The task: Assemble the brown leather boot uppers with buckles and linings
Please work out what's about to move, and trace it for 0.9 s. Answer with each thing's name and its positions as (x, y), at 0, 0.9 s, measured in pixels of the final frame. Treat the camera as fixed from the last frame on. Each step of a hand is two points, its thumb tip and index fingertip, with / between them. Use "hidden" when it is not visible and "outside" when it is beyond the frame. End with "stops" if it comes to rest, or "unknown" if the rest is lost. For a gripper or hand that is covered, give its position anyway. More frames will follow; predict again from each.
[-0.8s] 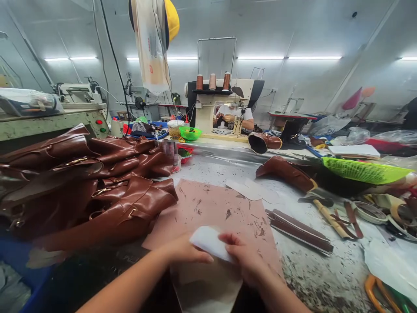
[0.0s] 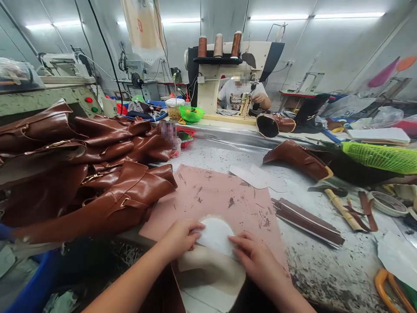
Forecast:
left hand: (198, 233)/(206, 228) outside
right hand: (236, 248)/(224, 241) (234, 221)/(222, 211)

